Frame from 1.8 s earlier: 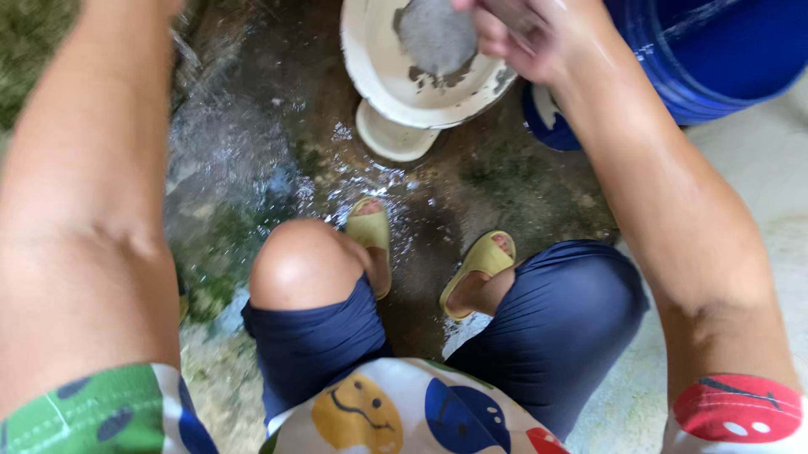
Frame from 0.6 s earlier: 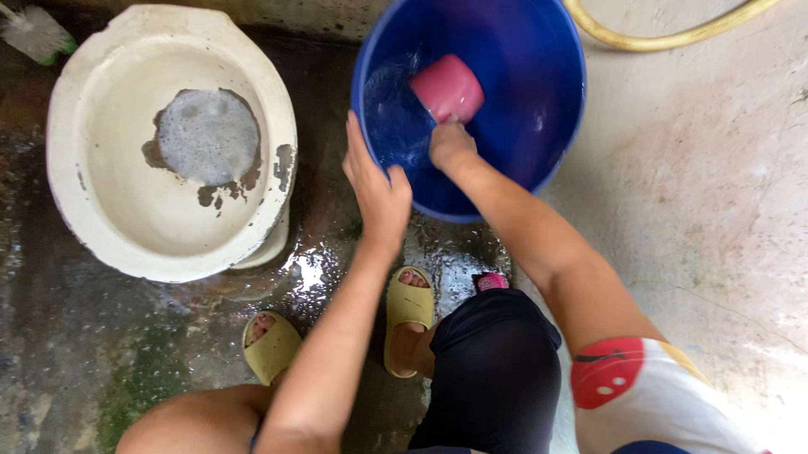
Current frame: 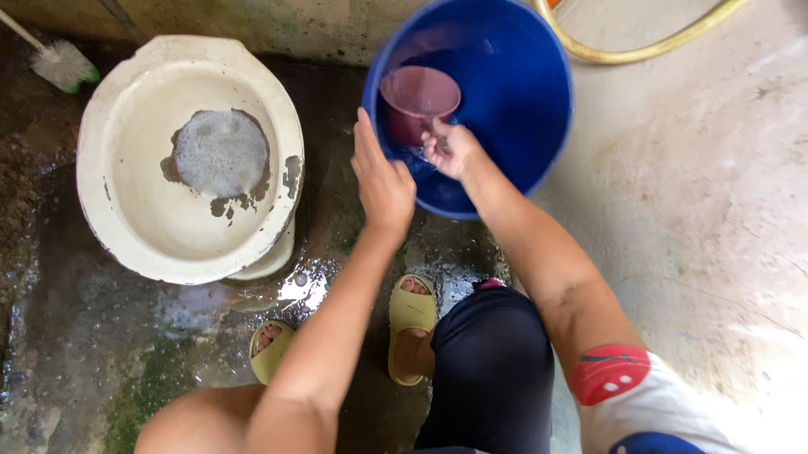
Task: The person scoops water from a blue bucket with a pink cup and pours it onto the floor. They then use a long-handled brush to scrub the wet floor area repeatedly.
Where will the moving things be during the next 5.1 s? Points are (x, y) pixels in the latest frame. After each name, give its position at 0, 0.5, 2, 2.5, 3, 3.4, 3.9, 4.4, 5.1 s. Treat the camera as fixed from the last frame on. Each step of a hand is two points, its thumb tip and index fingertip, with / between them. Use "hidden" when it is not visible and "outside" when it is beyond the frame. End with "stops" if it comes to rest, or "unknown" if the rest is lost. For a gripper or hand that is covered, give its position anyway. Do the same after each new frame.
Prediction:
pink water dipper: (419, 101) (456, 54) (389, 172) (533, 246) (481, 227) (456, 187) (415, 210) (427, 202) outside
pink scrub brush: (490, 284) (490, 284) (490, 284) (490, 284) (489, 294) (446, 266) hidden hidden (522, 187)
blue plastic bucket: (467, 107) (399, 140) stops
left hand: (392, 161)/(359, 111) (414, 76)/(423, 116) (425, 111)/(421, 129) (506, 261)/(484, 269) (452, 255)/(440, 259) (430, 214)/(426, 219) (399, 239)/(385, 243) (411, 279)/(381, 282) (387, 146)/(324, 230)
right hand: (436, 119)/(428, 128) (456, 70)/(429, 96) unknown

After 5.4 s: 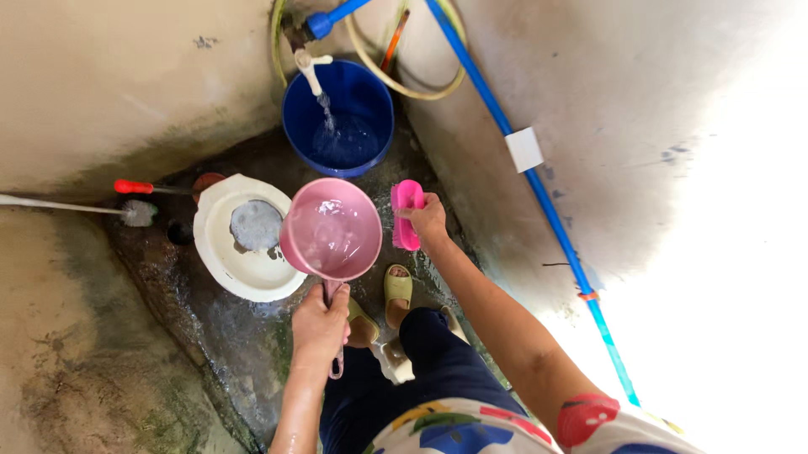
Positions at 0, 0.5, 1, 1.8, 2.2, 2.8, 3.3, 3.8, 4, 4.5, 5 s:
pink water dipper: (332, 230) (360, 225) (320, 273) (365, 217) (384, 230) (405, 254) (570, 308) (604, 282) (578, 304) (621, 326) (577, 294)
pink scrub brush: (407, 214) (419, 205) (438, 231) (426, 220) (432, 222) (444, 252) (575, 294) (613, 362) (588, 329) (611, 377) outside
left hand: (348, 288)/(344, 301) (361, 289)/(357, 303) (317, 337)/(314, 350) (369, 297)/(357, 303) (374, 311)/(365, 315) (374, 327)/(356, 319) (533, 352)/(522, 339) (559, 323)/(551, 329) (548, 338)/(534, 347) (583, 349)/(571, 357) (543, 322)/(530, 323)
right hand: (397, 211)/(411, 200) (408, 195)/(419, 186) (424, 222)/(442, 212) (420, 214)/(422, 211) (419, 224)/(422, 216) (428, 254)/(443, 239) (553, 286)/(561, 281) (606, 369)/(611, 354) (576, 334)/(589, 330) (608, 386)/(623, 392) outside

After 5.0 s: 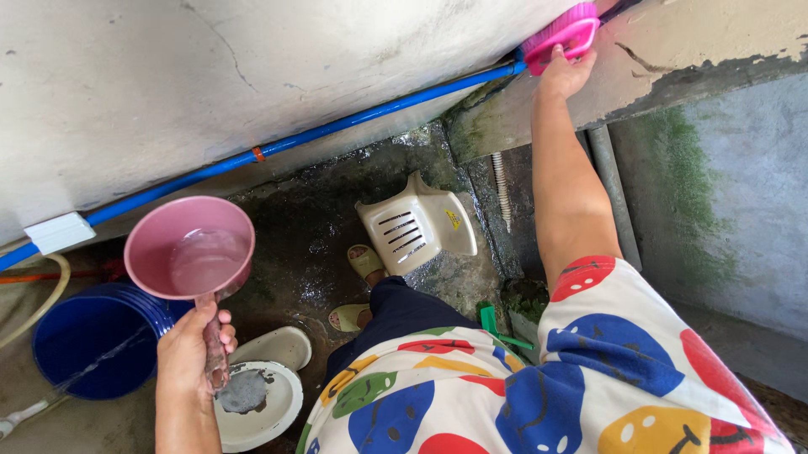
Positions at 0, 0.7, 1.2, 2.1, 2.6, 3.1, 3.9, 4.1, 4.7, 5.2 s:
pink water dipper: (189, 248) (275, 221) (410, 145) (407, 152) (404, 160) (407, 164) (405, 174) (401, 176) (396, 180) (393, 176)
pink scrub brush: (559, 38) (539, 55) (537, 62) (514, 75) (525, 74) (522, 68) (523, 69) (520, 70) (522, 69) (526, 72)
left hand: (210, 301)/(221, 302) (280, 277)/(288, 286) (396, 195)/(396, 211) (393, 200)/(395, 210) (390, 207)/(394, 217) (393, 212)/(394, 222) (391, 220)/(393, 229) (389, 221)/(391, 231) stops
right hand: (557, 48)/(576, 41) (545, 66)/(556, 63) (541, 71)/(554, 67) (527, 81)/(517, 83) (522, 87)/(528, 79) (522, 79)/(515, 77) (549, 73)/(527, 70) (553, 71)/(527, 74) (532, 52)/(523, 73) (524, 60)/(521, 78)

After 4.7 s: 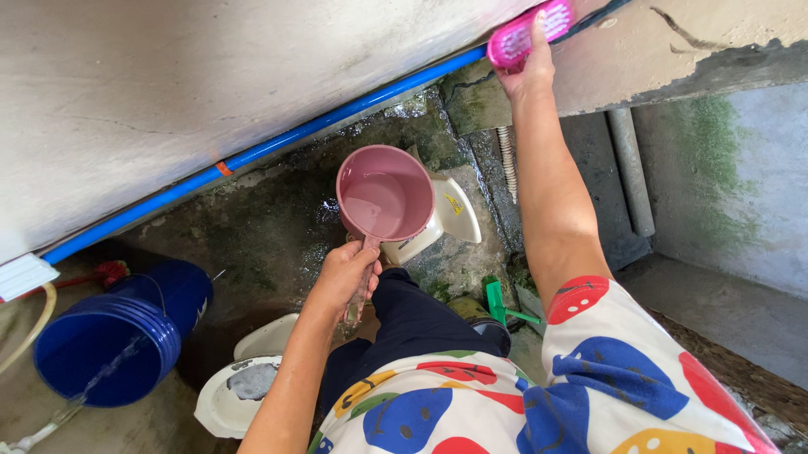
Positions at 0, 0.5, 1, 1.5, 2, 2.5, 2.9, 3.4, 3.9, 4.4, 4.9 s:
pink water dipper: (385, 194) (381, 191) (385, 195) (375, 188) (383, 164) (380, 223) (375, 241) (318, 276) (283, 312) (266, 334) (253, 360)
pink scrub brush: (530, 34) (536, 36) (518, 48) (519, 47) (458, 114) (416, 219) (439, 181) stops
left hand: (375, 250)/(379, 258) (373, 246)/(377, 254) (375, 249)/(378, 258) (366, 245)/(371, 251) (377, 214)/(381, 224) (380, 252)/(380, 257) (373, 276)/(373, 278) (318, 312)/(322, 327) (294, 371)/(299, 374) (294, 385)/(300, 384) (284, 409)/(291, 407)
right hand: (543, 17)/(531, 39) (533, 26)/(528, 44) (519, 36)/(519, 48) (515, 39)/(523, 45) (456, 124)/(469, 113) (419, 220)/(424, 208) (413, 224)/(427, 205) (409, 254)/(412, 238) (315, 284)/(316, 276) (301, 315)/(298, 290) (284, 323)/(281, 313)

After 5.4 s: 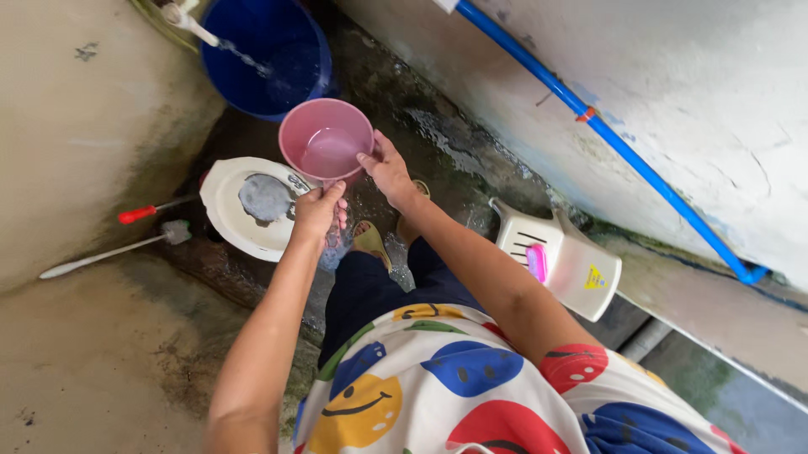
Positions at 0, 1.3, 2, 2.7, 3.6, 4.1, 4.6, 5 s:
pink water dipper: (326, 141) (225, 47) (213, 34) (206, 34) (224, 39) (227, 34) stops
left hand: (341, 183)/(342, 194) (216, 70)/(244, 98) (250, 50)/(259, 59) (250, 57)/(261, 61) (259, 63)/(269, 70) (262, 58)/(273, 66) (270, 64)/(276, 72) (275, 64)/(282, 72)
right hand: (361, 156)/(374, 131) (254, 71)/(259, 90) (247, 50)/(252, 65) (239, 40)/(247, 52) (260, 40)/(264, 54) (263, 38)/(266, 52) (263, 42)/(265, 57) (264, 42)/(265, 58)

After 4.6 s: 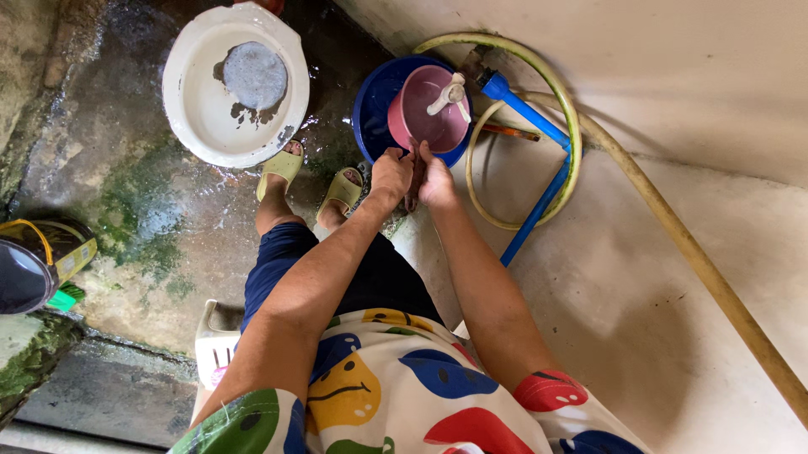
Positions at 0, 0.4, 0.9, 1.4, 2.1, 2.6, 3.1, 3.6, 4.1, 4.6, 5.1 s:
pink water dipper: (431, 111) (429, 112) (397, 145) (301, 164) outside outside outside outside outside (8, 295) (4, 221)
left hand: (408, 155)/(400, 153) (408, 156)/(400, 154) (382, 161)/(372, 176) (304, 200)/(312, 197) (14, 264)/(21, 249) outside outside outside outside (0, 351)/(103, 312) (77, 233)/(92, 230)
right hand: (425, 142)/(412, 139) (425, 143)/(411, 139) (400, 181)/(396, 190) (320, 208)/(335, 188) outside outside outside outside outside (66, 304)/(87, 338) (38, 245)/(83, 258)

